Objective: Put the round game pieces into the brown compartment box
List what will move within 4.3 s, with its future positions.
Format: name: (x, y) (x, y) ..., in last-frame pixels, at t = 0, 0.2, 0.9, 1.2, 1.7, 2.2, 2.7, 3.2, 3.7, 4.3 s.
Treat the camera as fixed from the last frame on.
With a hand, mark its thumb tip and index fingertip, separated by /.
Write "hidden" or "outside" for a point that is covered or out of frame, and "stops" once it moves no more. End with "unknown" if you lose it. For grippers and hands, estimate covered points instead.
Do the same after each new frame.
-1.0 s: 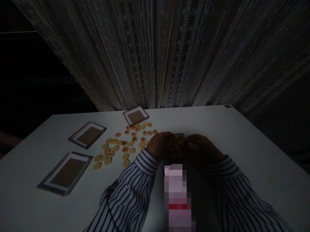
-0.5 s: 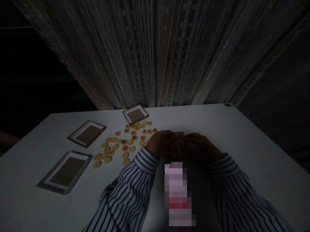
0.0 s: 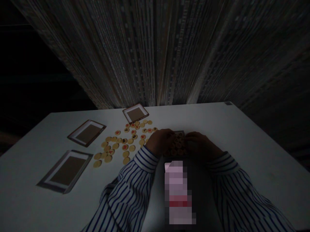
left hand: (174, 137)/(175, 135) (174, 137)/(175, 136) (175, 137)/(175, 136) (174, 140)/(177, 140) (177, 144)/(178, 146) (177, 144)/(177, 146) (177, 144)/(177, 146) (175, 142)/(177, 143) (166, 125)/(165, 127) (133, 123)/(136, 122)
right hand: (186, 145)/(182, 142) (186, 145)/(182, 141) (187, 145)/(182, 142) (187, 145)/(183, 142) (187, 145)/(183, 142) (188, 145)/(183, 141) (187, 145)/(183, 142) (188, 142)/(184, 140) (194, 133)/(189, 131) (195, 132)/(191, 134)

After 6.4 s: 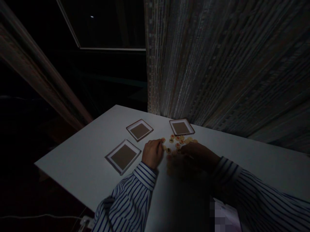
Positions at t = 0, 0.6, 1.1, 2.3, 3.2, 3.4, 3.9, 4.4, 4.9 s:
left hand: (160, 144)/(163, 141) (162, 146)/(164, 142) (163, 146)/(165, 143) (175, 151)/(175, 149) (164, 145)/(165, 141) (161, 144)/(163, 141) (160, 144)/(162, 141) (158, 143)/(161, 141) (157, 142)/(159, 141)
right hand: (186, 156)/(182, 155) (177, 153)/(178, 155) unknown

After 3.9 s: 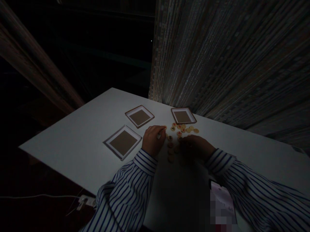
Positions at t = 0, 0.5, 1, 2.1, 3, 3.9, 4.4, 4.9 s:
left hand: (163, 131)/(166, 128) (162, 130)/(164, 128) (160, 129)/(162, 128) (171, 141)/(173, 134) (175, 144)/(176, 138) (167, 155)/(166, 150) (166, 157)/(164, 152) (168, 152)/(166, 144)
right hand: (183, 149)/(179, 144) (183, 149)/(181, 148) (180, 151)/(179, 149) (178, 143)/(179, 142) (180, 139)/(179, 139) (193, 142)/(191, 142) (197, 143)/(192, 142) (201, 140)/(196, 139)

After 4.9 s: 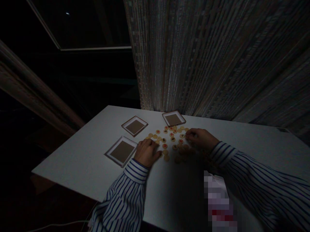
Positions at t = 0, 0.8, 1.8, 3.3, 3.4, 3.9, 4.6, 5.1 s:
round wooden game piece with red character: hidden hidden hidden (183, 128) (183, 128) (184, 126) (187, 126) (190, 127)
round wooden game piece: hidden hidden hidden hidden hidden hidden (208, 130) (220, 132)
left hand: (161, 152)/(159, 146) (160, 132)/(161, 130) (172, 127)/(173, 127) (184, 128)/(183, 126) (184, 128)/(183, 126) (185, 129)/(185, 124) (192, 127)/(188, 123) (195, 130)/(192, 126)
right hand: (188, 137)/(185, 136) (191, 131)/(188, 130) (187, 130)/(187, 130) (182, 125)/(183, 129) (183, 125)/(184, 129) (189, 123)/(187, 126) (206, 122)/(200, 125) (221, 125)/(213, 126)

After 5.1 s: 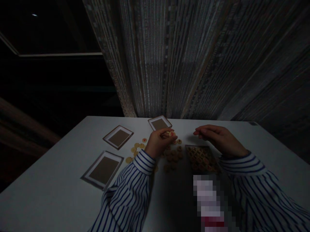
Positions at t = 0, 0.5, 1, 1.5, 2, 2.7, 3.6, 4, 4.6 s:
round wooden game piece with red character: (172, 134) (176, 135) (180, 139) (192, 142) (206, 138) (210, 137) hidden hidden hidden
left hand: (178, 137)/(175, 133) (181, 139)/(178, 134) (185, 142)/(182, 137) (197, 146)/(195, 141) (213, 142)/(209, 136) (216, 141)/(212, 136) (212, 139)/(212, 140) (211, 139)/(207, 139) (212, 141)/(210, 142)
right hand: (200, 130)/(193, 131) (202, 135)/(197, 136) (206, 141)/(199, 140) (214, 140)/(204, 138) (222, 138)/(211, 136) (227, 135)/(217, 131) (220, 142)/(214, 140) (215, 145)/(210, 140) (212, 145)/(208, 142)

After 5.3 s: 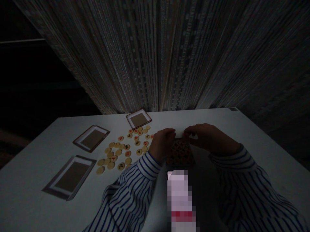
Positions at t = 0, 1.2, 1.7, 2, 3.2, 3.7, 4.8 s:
left hand: (174, 134)/(177, 132) (167, 131)/(171, 129) (168, 131)/(170, 129) (168, 131)/(170, 129) (166, 131)/(167, 131) (164, 127)/(164, 130) (125, 122)/(126, 119)
right hand: (186, 136)/(185, 136) (189, 146)/(186, 144) (189, 145)/(185, 145) (189, 145)/(184, 145) (186, 135)/(185, 137) (184, 129)/(182, 129) (160, 123)/(157, 120)

